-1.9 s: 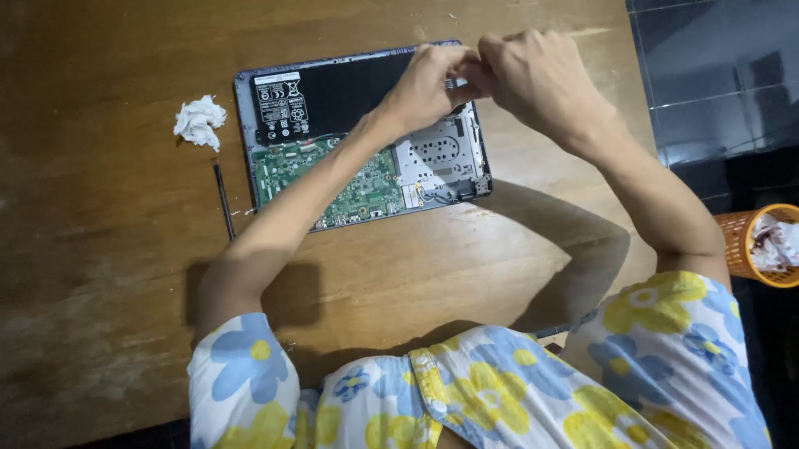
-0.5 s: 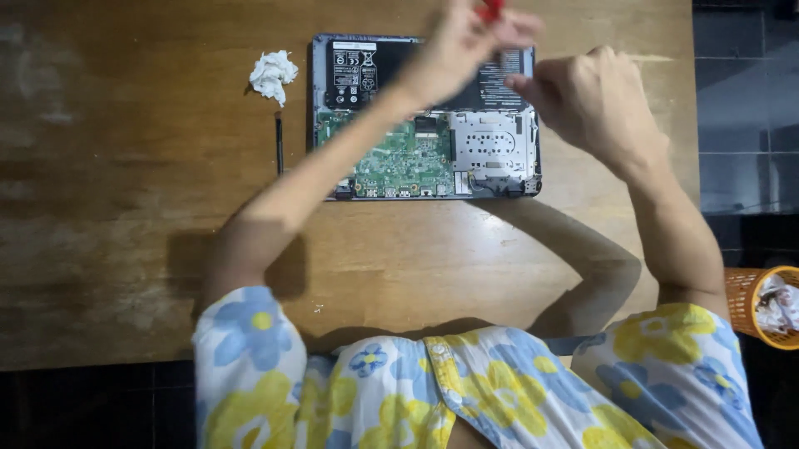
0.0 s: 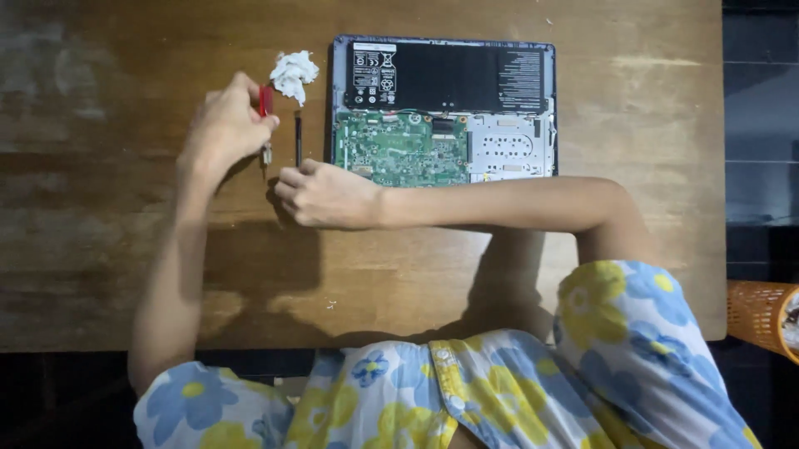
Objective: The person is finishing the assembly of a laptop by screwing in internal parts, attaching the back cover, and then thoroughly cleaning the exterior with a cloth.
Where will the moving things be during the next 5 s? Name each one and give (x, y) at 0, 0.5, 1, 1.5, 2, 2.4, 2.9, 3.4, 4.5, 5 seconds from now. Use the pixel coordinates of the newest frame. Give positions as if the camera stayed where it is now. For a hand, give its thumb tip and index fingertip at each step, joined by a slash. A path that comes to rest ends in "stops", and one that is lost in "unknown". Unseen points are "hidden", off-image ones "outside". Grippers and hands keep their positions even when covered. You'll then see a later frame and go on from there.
thin black brush: (298, 150) (315, 120) (337, 83) (326, 78) (335, 101) (323, 103) (314, 118) (313, 118) (322, 84) (305, 106)
left hand: (273, 121)/(262, 107) (282, 125)/(262, 100) (305, 92)/(312, 62) (312, 99)/(308, 65) (297, 97)/(300, 61) (286, 92)/(297, 60) (281, 89)/(298, 59) stops
right hand: (296, 202)/(298, 196) (306, 171)/(300, 178) (342, 68)/(343, 70) (328, 82)/(320, 78) (341, 104)/(331, 115) (341, 110)/(319, 123) (323, 122)/(314, 134) (320, 128)/(312, 136) (321, 93)/(317, 104) (308, 121)/(305, 129)

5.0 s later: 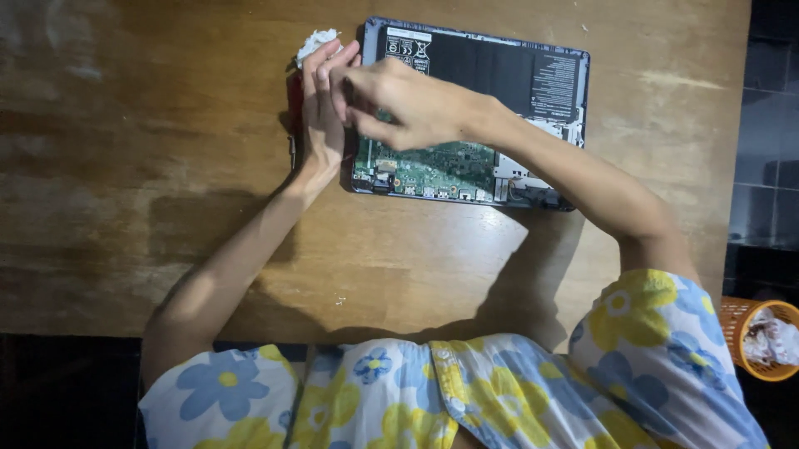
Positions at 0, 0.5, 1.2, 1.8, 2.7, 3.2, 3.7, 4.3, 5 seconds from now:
thin black brush: (348, 94) (360, 51) (374, 47) (369, 41) (358, 35) outside (377, 15) outside outside
right hand: (351, 110)/(347, 119) (361, 60)/(349, 61) (372, 59)/(370, 52) (374, 38)/(365, 44) (355, 35)/(350, 44) outside/(381, 2) (373, 17)/(372, 21) outside outside

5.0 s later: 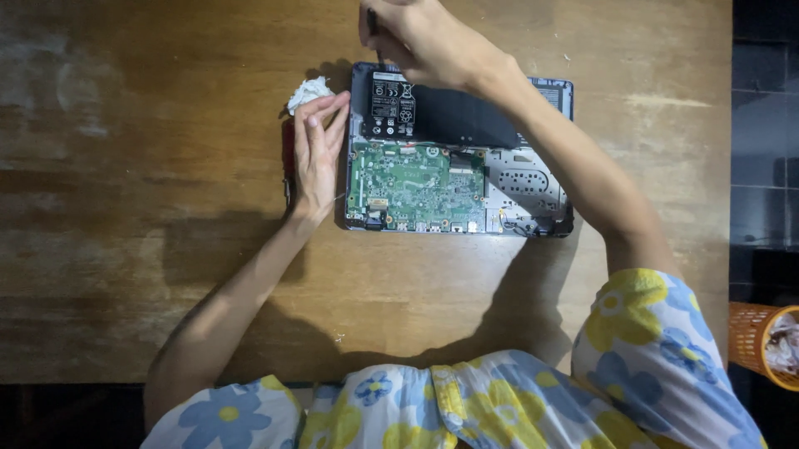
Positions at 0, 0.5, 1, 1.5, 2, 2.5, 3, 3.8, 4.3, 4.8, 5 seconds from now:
thin black brush: (376, 36) (399, 42) (413, 45) (429, 42) (430, 18) (490, 34) (519, 46) (527, 38) (554, 38) (561, 60) (573, 55)
right hand: (381, 36)/(374, 42) (402, 47)/(397, 49) (415, 49)/(412, 52) (431, 43)/(432, 51) (439, 30)/(437, 38) (510, 51)/(491, 47) (523, 48)/(518, 49) (540, 45)/(526, 49) (554, 40)/(550, 40) (563, 58)/(558, 62) (574, 54)/(566, 57)

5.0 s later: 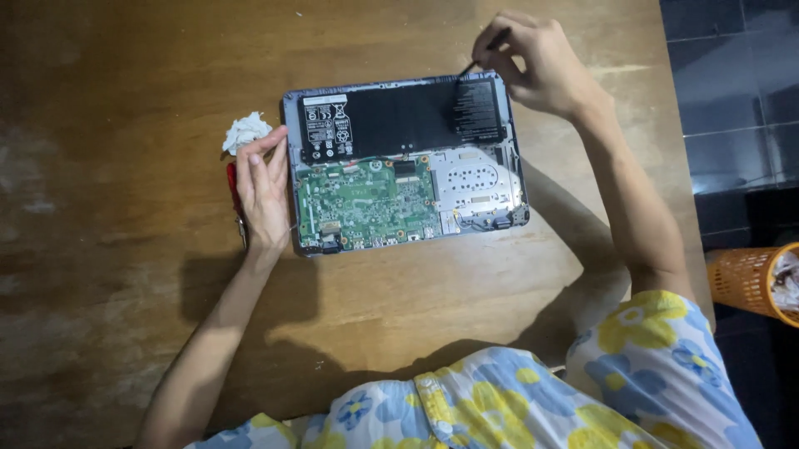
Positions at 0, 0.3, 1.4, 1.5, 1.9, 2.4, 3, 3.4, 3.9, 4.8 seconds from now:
thin black brush: (486, 52) (501, 57) (526, 57) (520, 51) (520, 89) (525, 72) (533, 78) (533, 111) (532, 133) (530, 162)
left hand: (254, 156)/(277, 146) (256, 156)/(278, 146) (255, 155)/(280, 149) (256, 156)/(280, 149) (256, 156)/(281, 150) (257, 157)/(281, 151) (257, 156)/(280, 151) (259, 160)/(280, 152) (261, 164)/(284, 155) (294, 167)/(303, 154)
right hand: (486, 51)/(480, 55) (506, 54)/(498, 60) (524, 61)/(523, 61) (519, 50)/(514, 55) (527, 92)/(517, 92) (535, 80)/(519, 81) (526, 77)/(524, 82) (526, 121)/(523, 124) (522, 142)/(522, 147) (520, 175)/(526, 180)

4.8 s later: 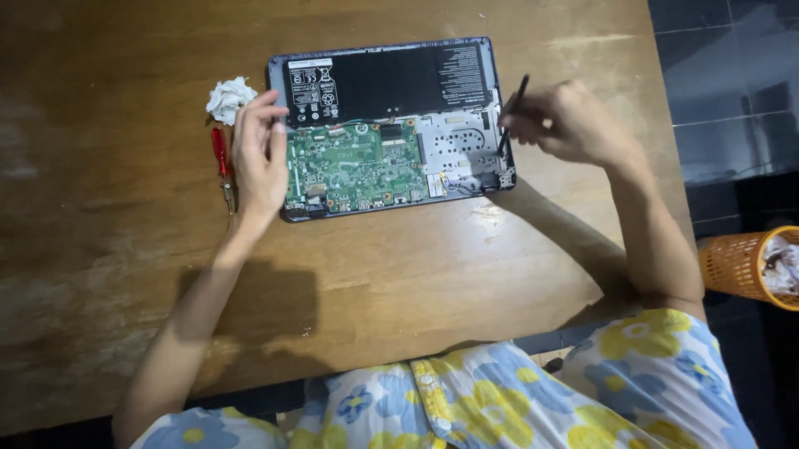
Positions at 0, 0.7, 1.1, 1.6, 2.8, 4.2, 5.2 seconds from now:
thin black brush: (513, 115) (531, 139) (526, 150) (526, 171) (468, 229) (468, 129) (475, 107)
left hand: (277, 122)/(285, 109) (412, 213)/(439, 207) (414, 214)/(439, 211) (430, 243)/(439, 238) (372, 209)/(361, 186) (366, 199)/(370, 187) (367, 200)/(369, 187)
right hand: (503, 128)/(510, 134) (525, 145)/(519, 146) (520, 158)/(508, 158) (513, 174)/(512, 177) (472, 240)/(467, 236) (453, 137)/(450, 143) (462, 109)/(454, 111)

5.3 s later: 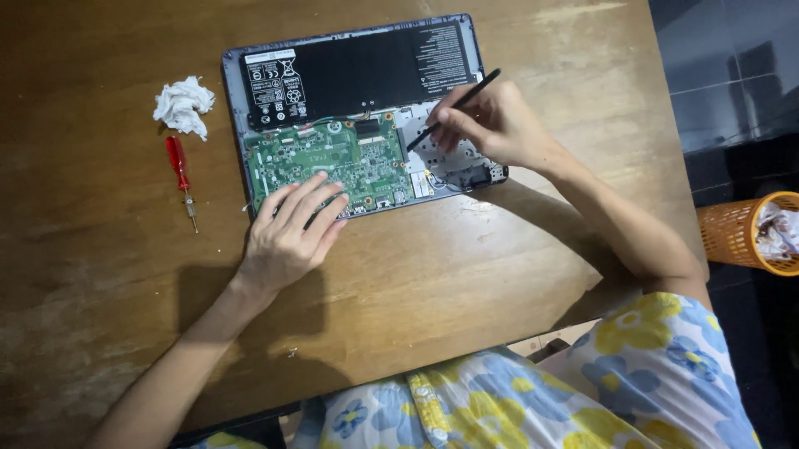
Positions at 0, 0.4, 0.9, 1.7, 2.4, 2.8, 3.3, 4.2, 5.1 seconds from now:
thin black brush: (453, 110) (449, 87) (450, 91) (439, 89) (487, 75) (484, 81) (506, 63) (514, 83) (506, 129)
right hand: (435, 118)/(428, 125) (433, 91)/(426, 99) (434, 98)/(427, 105) (422, 96)/(425, 99) (476, 79)/(502, 98) (472, 90)/(476, 95) (495, 72)/(499, 89) (500, 96)/(501, 104) (490, 142)/(512, 157)

